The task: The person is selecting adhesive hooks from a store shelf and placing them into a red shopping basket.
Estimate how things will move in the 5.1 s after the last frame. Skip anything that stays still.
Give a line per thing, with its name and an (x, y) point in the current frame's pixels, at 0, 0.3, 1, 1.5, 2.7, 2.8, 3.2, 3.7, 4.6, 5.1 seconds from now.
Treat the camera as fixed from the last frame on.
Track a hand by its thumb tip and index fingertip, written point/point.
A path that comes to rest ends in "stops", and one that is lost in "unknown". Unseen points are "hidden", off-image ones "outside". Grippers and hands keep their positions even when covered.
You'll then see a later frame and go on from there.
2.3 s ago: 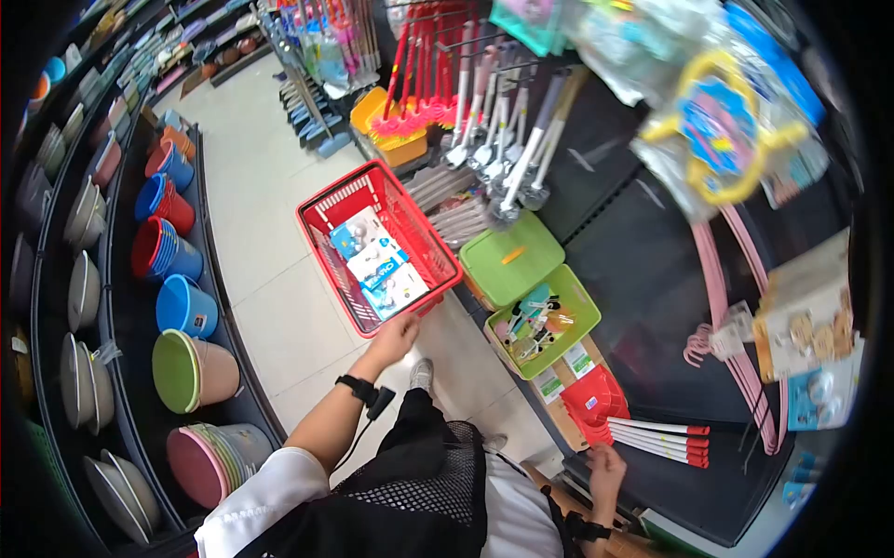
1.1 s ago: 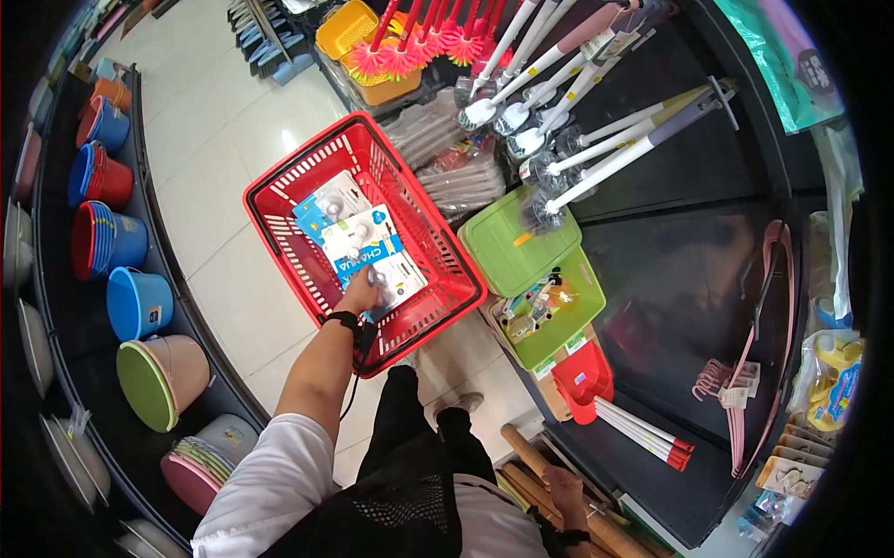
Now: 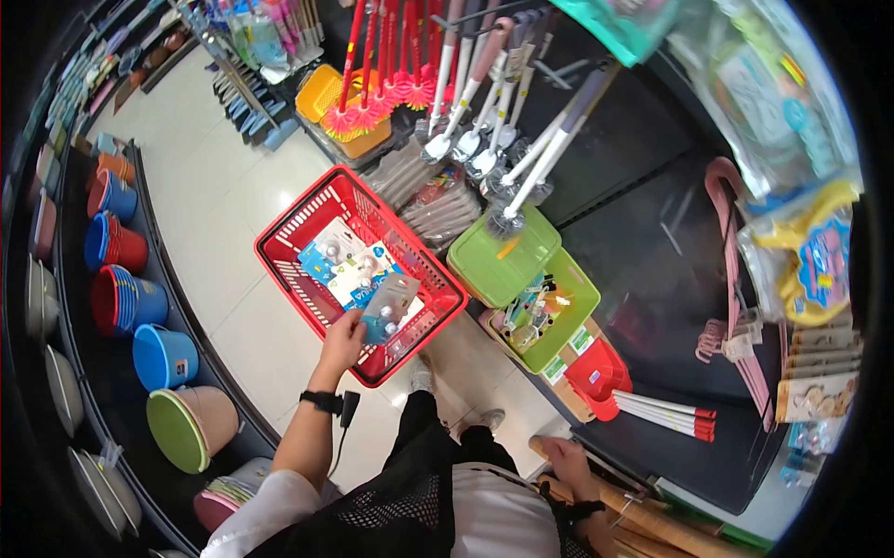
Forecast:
white and blue adhesive hook pack: (387, 308) (443, 343) (710, 493) (767, 505) (783, 484) stops
left hand: (364, 326)/(365, 317) (400, 368)/(405, 355) (683, 502)/(685, 494) (760, 496)/(759, 492) (775, 470)/(777, 461) (774, 473)/(780, 462) (693, 504)/(695, 497) (538, 450)/(536, 440) (387, 334)/(377, 321) (388, 318)/(383, 322)
right hand: (548, 444)/(546, 443) (559, 436)/(557, 425) (706, 507)/(710, 495) (761, 510)/(764, 503) (780, 482)/(782, 473) (780, 481)/(783, 472) (760, 512)/(764, 504) (689, 487)/(688, 479) (570, 455)/(566, 452) (565, 457)/(560, 453)

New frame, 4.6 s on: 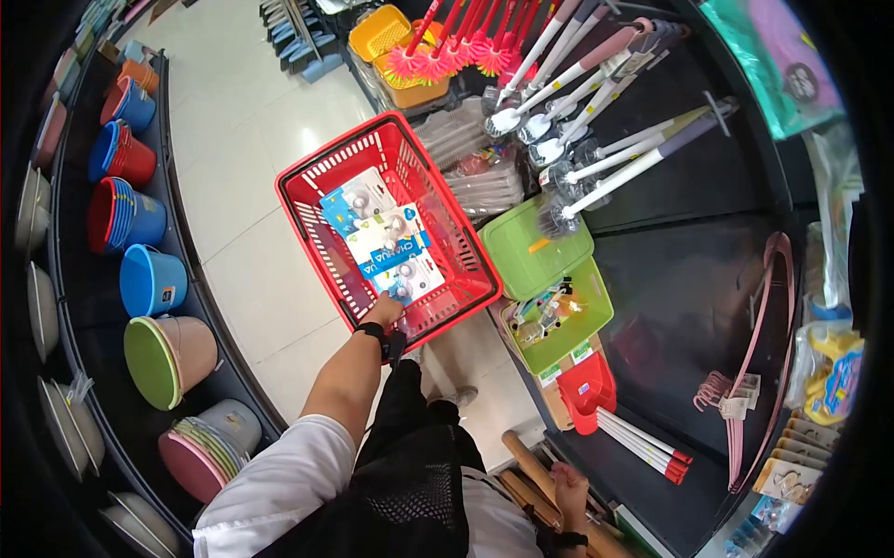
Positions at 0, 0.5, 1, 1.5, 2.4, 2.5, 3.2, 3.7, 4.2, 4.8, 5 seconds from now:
white and blue adhesive hook pack: (409, 278) (414, 271) (415, 273) (414, 277) (551, 433) (578, 448) (650, 531) (696, 551) (726, 536) (730, 525) (730, 527)
left hand: (400, 307)/(390, 290) (401, 289)/(394, 292) (400, 290)/(397, 294) (387, 295)/(394, 294) (503, 471)/(513, 451) (525, 481)/(533, 461) (634, 539)/(634, 531) (692, 555)/(692, 550) (723, 543)/(724, 537) (725, 532)/(728, 525) (722, 536)/(728, 528)
right hand: (559, 471)/(555, 466) (552, 472)/(548, 466) (551, 464)/(546, 463) (552, 453)/(548, 449) (556, 468)/(552, 452) (581, 484)/(576, 469) (648, 552)/(650, 545) outside (720, 556)/(724, 550) (724, 546)/(729, 539) (724, 546)/(729, 539)

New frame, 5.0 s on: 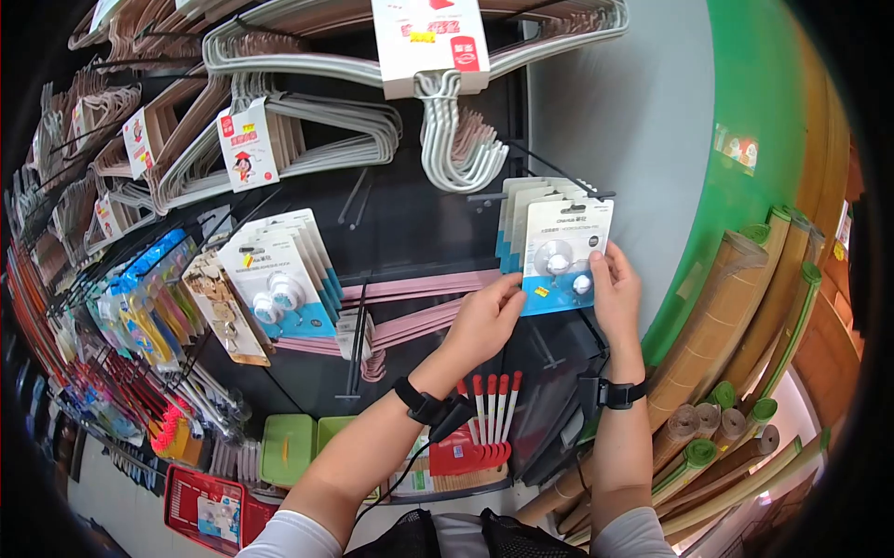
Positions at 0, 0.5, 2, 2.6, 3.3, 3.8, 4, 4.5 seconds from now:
blue-striped Chahua hook pack: (228, 519) (228, 519) (225, 508) (232, 511) (204, 512) (265, 512) (291, 503) (359, 481)
left hand: (524, 300)/(522, 282) (449, 466)/(458, 455) (225, 520)/(226, 522) (225, 513)/(228, 517) (197, 532)/(197, 525) (252, 542)/(259, 536) (262, 530)/(273, 527) (309, 512)/(319, 481)
right hand: (596, 254)/(596, 239) (645, 324)/(639, 305) (376, 526)/(383, 527) (322, 533)/(331, 536) (255, 526)/(261, 525) (272, 521)/(272, 514) (297, 522)/(297, 511) (388, 507)/(404, 483)

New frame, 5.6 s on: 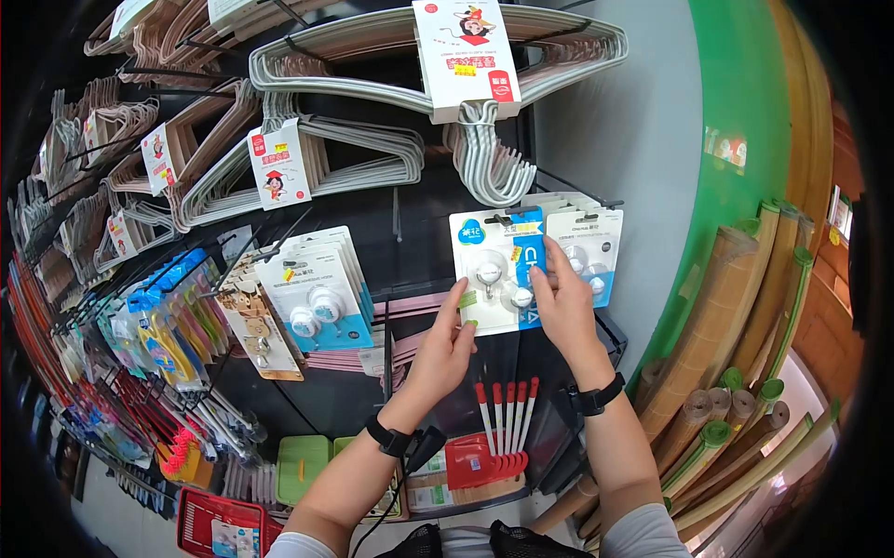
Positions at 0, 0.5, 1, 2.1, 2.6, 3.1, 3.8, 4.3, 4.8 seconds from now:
blue-striped Chahua hook pack: (499, 271) (490, 255) (478, 237) stops
blue-striped Chahua hook pack: (246, 543) (246, 543) (246, 543) (246, 543) (246, 543) (246, 531) (228, 527) (222, 535) (301, 539)
left hand: (471, 327)/(461, 282) (460, 305)/(452, 262) (468, 350)/(456, 301) (245, 547)/(246, 544) (251, 545)/(252, 551) (254, 545)/(259, 549) (238, 540)/(240, 539) outside/(236, 554) outside
right hand: (537, 273)/(547, 243) (517, 268)/(530, 240) (510, 301)/(523, 269) (429, 543)/(429, 542) (380, 553)/(390, 554) (361, 552)/(370, 553) (343, 545)/(350, 545) (271, 542)/(278, 538) (331, 542)/(330, 533)

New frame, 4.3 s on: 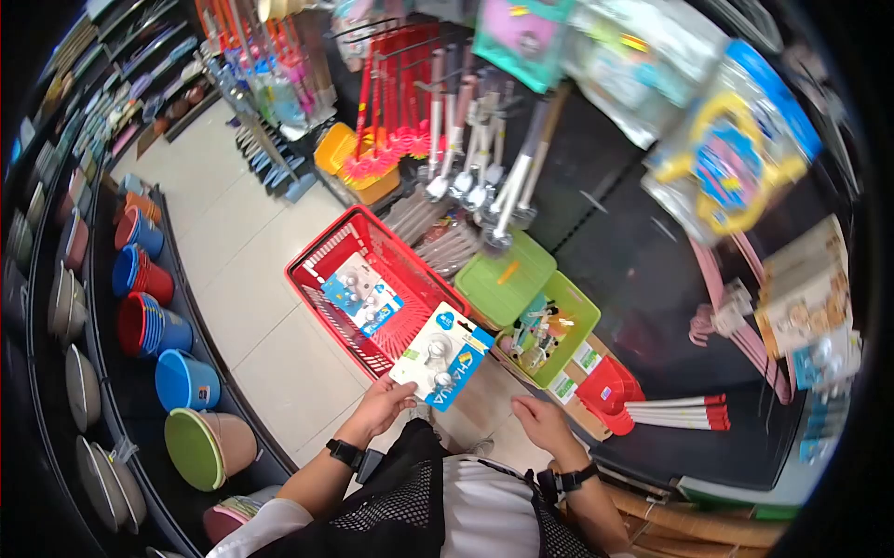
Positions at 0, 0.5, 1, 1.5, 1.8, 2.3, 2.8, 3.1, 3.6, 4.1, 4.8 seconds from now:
blue-striped Chahua hook pack: (441, 356) (582, 441) (679, 472) (778, 461) (809, 433) (814, 417) (817, 395) stops
left hand: (413, 385)/(417, 374) (545, 465)/(545, 455) (647, 480)/(662, 459) (755, 469)/(781, 440) (792, 444)/(814, 417) (798, 425)/(817, 399) (803, 398)/(821, 373) (798, 398)/(818, 373) (768, 456)/(790, 429) (588, 472)/(602, 449) (430, 421)/(429, 408)
right hand: (517, 408)/(516, 399) (596, 454)/(595, 441) (676, 491)/(685, 478) (772, 479)/(783, 469) (805, 453)/(814, 445) (812, 436)/(820, 427) (815, 416)/(824, 409) (813, 418)/(824, 411) (797, 433)/(806, 423) (706, 484)/(707, 473) (574, 468)/(571, 469)

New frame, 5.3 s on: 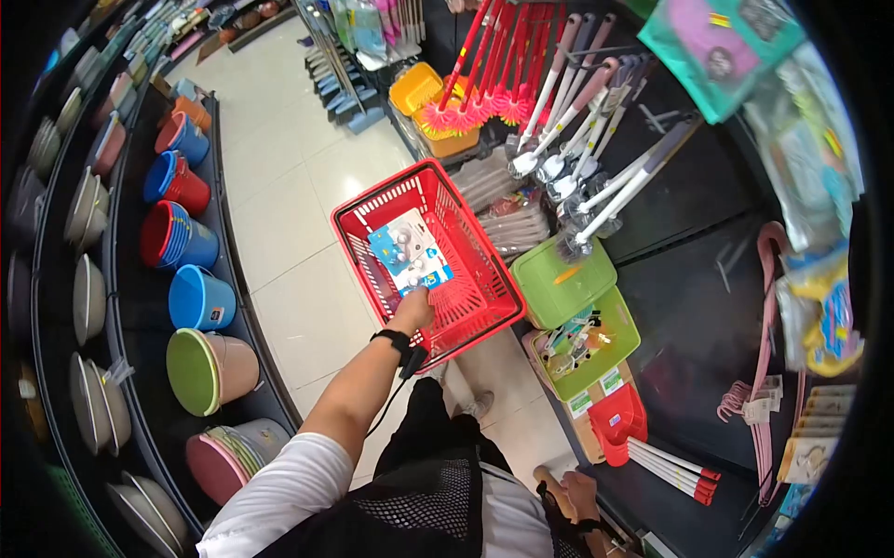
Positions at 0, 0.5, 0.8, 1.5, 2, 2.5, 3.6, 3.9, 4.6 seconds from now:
blue-striped Chahua hook pack: (422, 268) (419, 257) (418, 258) (443, 270) (564, 420) (622, 502) hidden hidden hidden
left hand: (429, 308)/(426, 291) (416, 284)/(408, 270) (411, 276)/(403, 269) (435, 291)/(423, 286) (532, 458)/(526, 435) (596, 490)/(597, 482) unknown
right hand: (565, 476)/(561, 477) (540, 467)/(537, 470) (540, 459)/(538, 463) (538, 408)/(537, 407) (554, 438)/(549, 428) (618, 523)/(615, 509) unknown

